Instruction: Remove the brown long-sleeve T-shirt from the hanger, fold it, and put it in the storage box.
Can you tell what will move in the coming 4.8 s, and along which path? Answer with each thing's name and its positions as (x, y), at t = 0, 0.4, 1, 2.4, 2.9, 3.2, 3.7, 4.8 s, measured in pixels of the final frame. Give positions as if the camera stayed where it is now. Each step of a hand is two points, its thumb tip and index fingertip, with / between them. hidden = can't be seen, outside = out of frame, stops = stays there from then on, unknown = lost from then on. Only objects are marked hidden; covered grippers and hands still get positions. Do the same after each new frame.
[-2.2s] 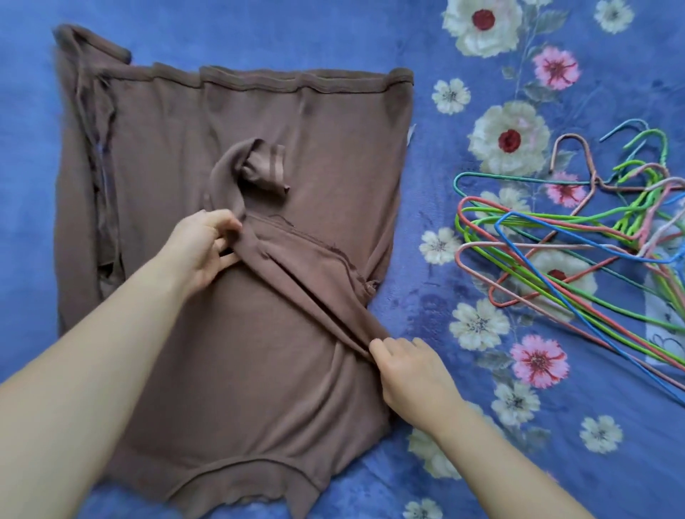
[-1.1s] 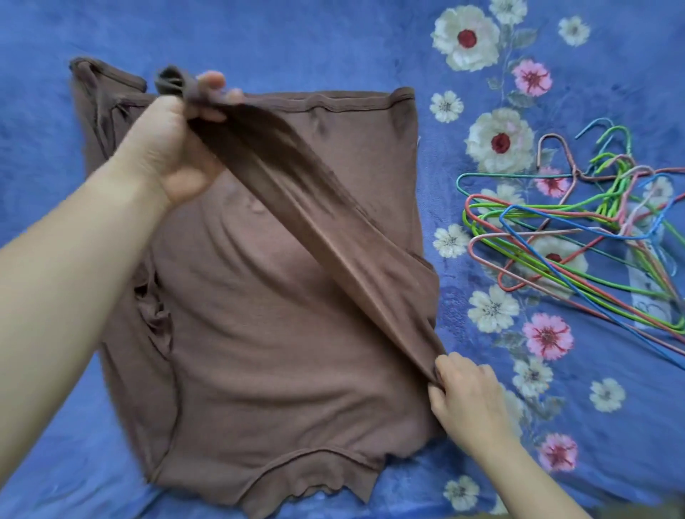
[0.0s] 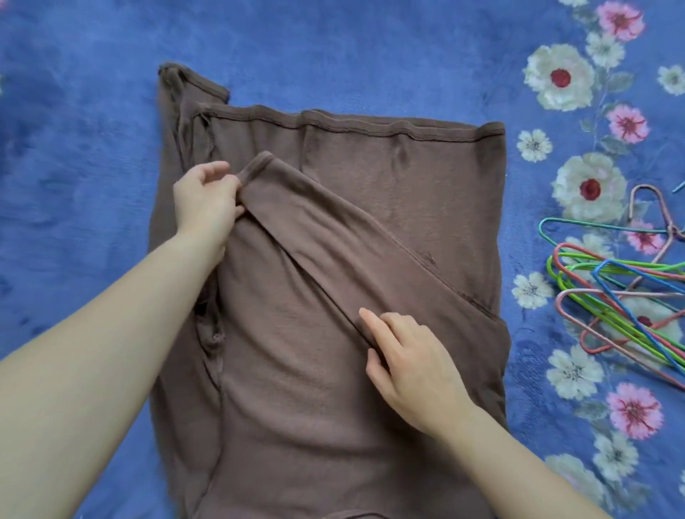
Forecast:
brown long-sleeve T-shirt: (345, 316) (355, 305) (345, 314) (344, 329) (359, 323) (364, 325) (355, 329) (351, 371)
left hand: (230, 181)/(230, 165) (172, 221)/(175, 235) (300, 303)/(312, 259) (202, 488)/(222, 442) (201, 505)/(230, 442) (237, 499)/(245, 477) (223, 461)/(227, 467) (217, 206)/(193, 217)
right hand: (371, 350)/(365, 311) (268, 269)/(269, 220) (331, 168)/(307, 200) (428, 122)/(432, 113) (480, 177)/(481, 168) (477, 293)/(479, 265) (462, 452)/(465, 457) (477, 212)/(493, 216)

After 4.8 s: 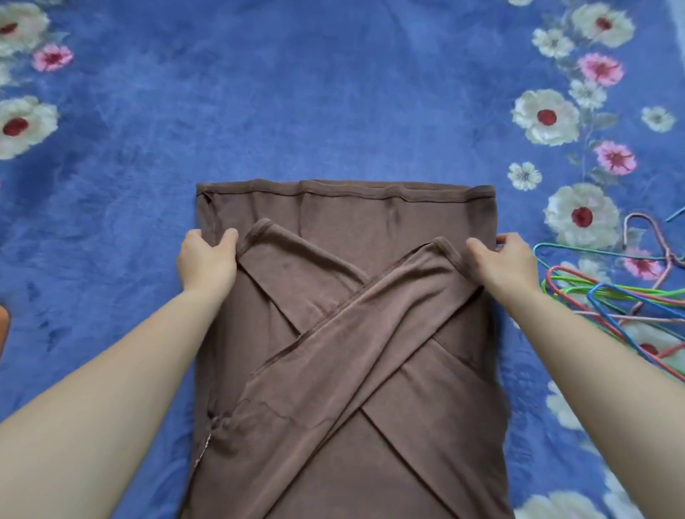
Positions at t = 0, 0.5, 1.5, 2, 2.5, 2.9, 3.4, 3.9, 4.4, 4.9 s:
brown long-sleeve T-shirt: (348, 391) (360, 363) (352, 366) (349, 371) (351, 287) (350, 282) (350, 282) (354, 281) (348, 284) (344, 274)
left hand: (230, 225)/(207, 235) (201, 157)/(207, 175) outside (192, 518)/outside (211, 200)/(231, 204) (304, 279)/(304, 258) (337, 239)/(334, 204) (268, 180)/(261, 185) (267, 273)/(251, 243) (482, 389)/(457, 329)
right hand: (471, 235)/(488, 240) (510, 171)/(507, 183) outside (512, 502)/(519, 507) (526, 234)/(500, 238) (424, 273)/(412, 266) (370, 252)/(363, 217) (455, 206)/(459, 206) (471, 233)/(514, 211) (459, 238)/(477, 227)

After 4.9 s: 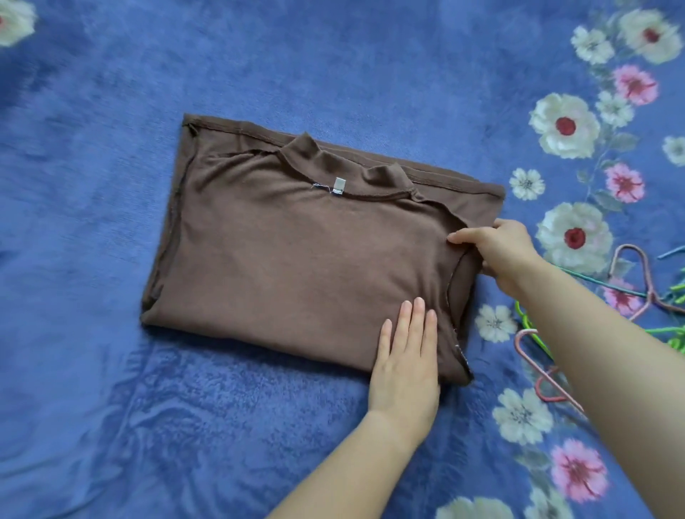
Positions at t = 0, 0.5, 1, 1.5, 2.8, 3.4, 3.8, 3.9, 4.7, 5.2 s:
brown long-sleeve T-shirt: (321, 251) (229, 239) (247, 234) (246, 271) (230, 315) (247, 326) (106, 453) outside hidden outside
left hand: (433, 391)/(423, 327) (200, 297)/(211, 258) (156, 304)/(141, 303) (177, 317)/(180, 323) (141, 271)/(156, 290) (179, 304)/(177, 326) outside/(45, 459) outside unknown
right hand: (445, 237)/(466, 229) (242, 102)/(255, 92) (290, 227)/(305, 191) (288, 302)/(316, 281) (307, 282)/(319, 315) (292, 333)/(301, 347) (207, 442)/(225, 418) outside/(125, 464) unknown

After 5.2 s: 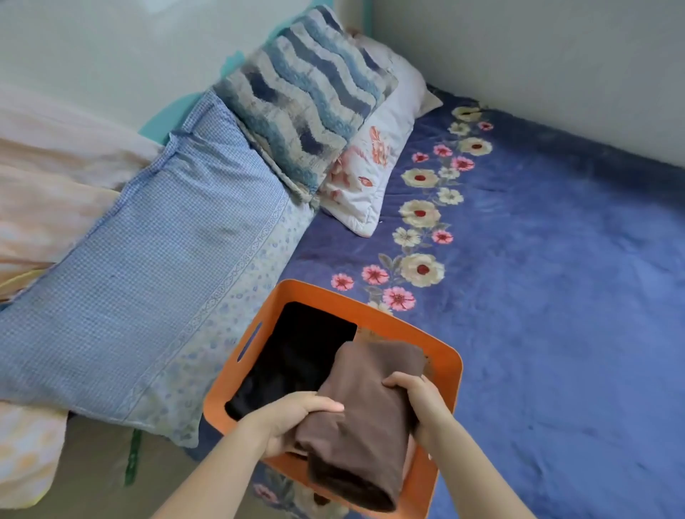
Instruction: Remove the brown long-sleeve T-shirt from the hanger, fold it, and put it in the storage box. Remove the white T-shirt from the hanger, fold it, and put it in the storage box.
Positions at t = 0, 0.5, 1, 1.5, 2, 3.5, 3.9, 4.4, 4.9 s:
brown long-sleeve T-shirt: (364, 419) (376, 403) (385, 396) stops
left hand: (347, 413)/(348, 409) (359, 422)/(344, 380) (360, 408)/(355, 368) outside unknown
right hand: (381, 384)/(386, 374) (383, 408)/(384, 359) (400, 403)/(405, 351) outside unknown

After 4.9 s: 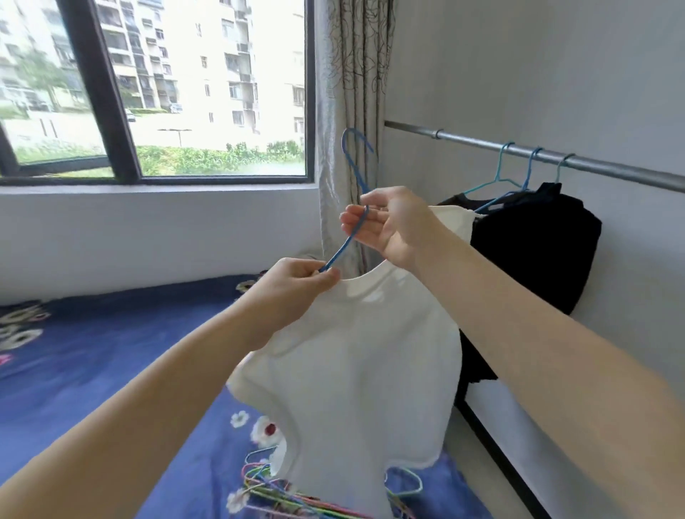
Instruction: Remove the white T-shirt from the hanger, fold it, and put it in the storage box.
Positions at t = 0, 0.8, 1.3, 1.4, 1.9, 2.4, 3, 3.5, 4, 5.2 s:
white sleeveless T-shirt: (359, 375) outside outside (49, 518) (159, 448) (166, 443) outside outside outside outside
blue wire hanger: (365, 217) outside (3, 326) (90, 296) (292, 375) (291, 438) hidden hidden hidden hidden
left hand: (342, 269)/(343, 289) (52, 263)/(36, 271) outside/(14, 385) outside/(33, 372) (87, 416)/(109, 400) (84, 435)/(111, 408) outside outside outside outside
right hand: (360, 199)/(356, 204) (22, 269)/(16, 288) (152, 286)/(149, 318) (192, 255)/(170, 280) (312, 367)/(310, 374) (320, 437)/(323, 436) outside outside outside (115, 248)/(100, 265)

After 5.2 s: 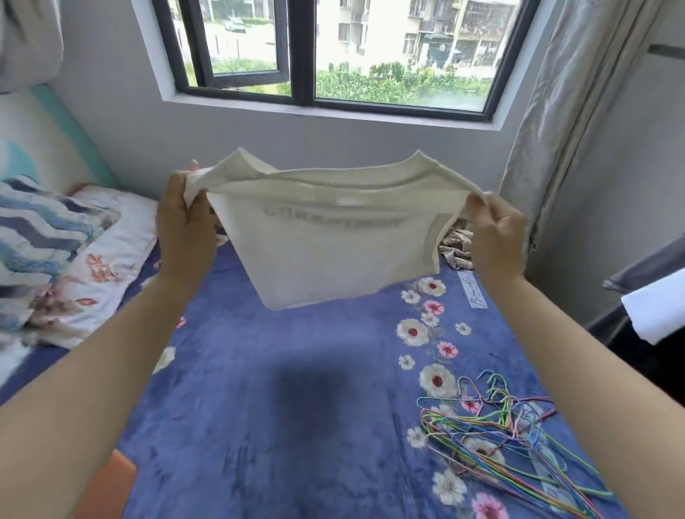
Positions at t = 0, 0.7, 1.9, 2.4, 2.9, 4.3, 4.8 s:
white sleeveless T-shirt: (334, 230) (297, 418) (294, 429) (296, 428) (303, 424) (298, 442) (302, 415)
left hand: (197, 193)/(211, 187) outside outside/(336, 500) (325, 517)/(316, 487) outside (279, 401)/(272, 383) (243, 334)/(231, 324)
right hand: (474, 198)/(467, 217) outside (380, 442)/(378, 458) (387, 467)/(396, 489) outside (343, 406)/(351, 387) (365, 337)/(373, 326)

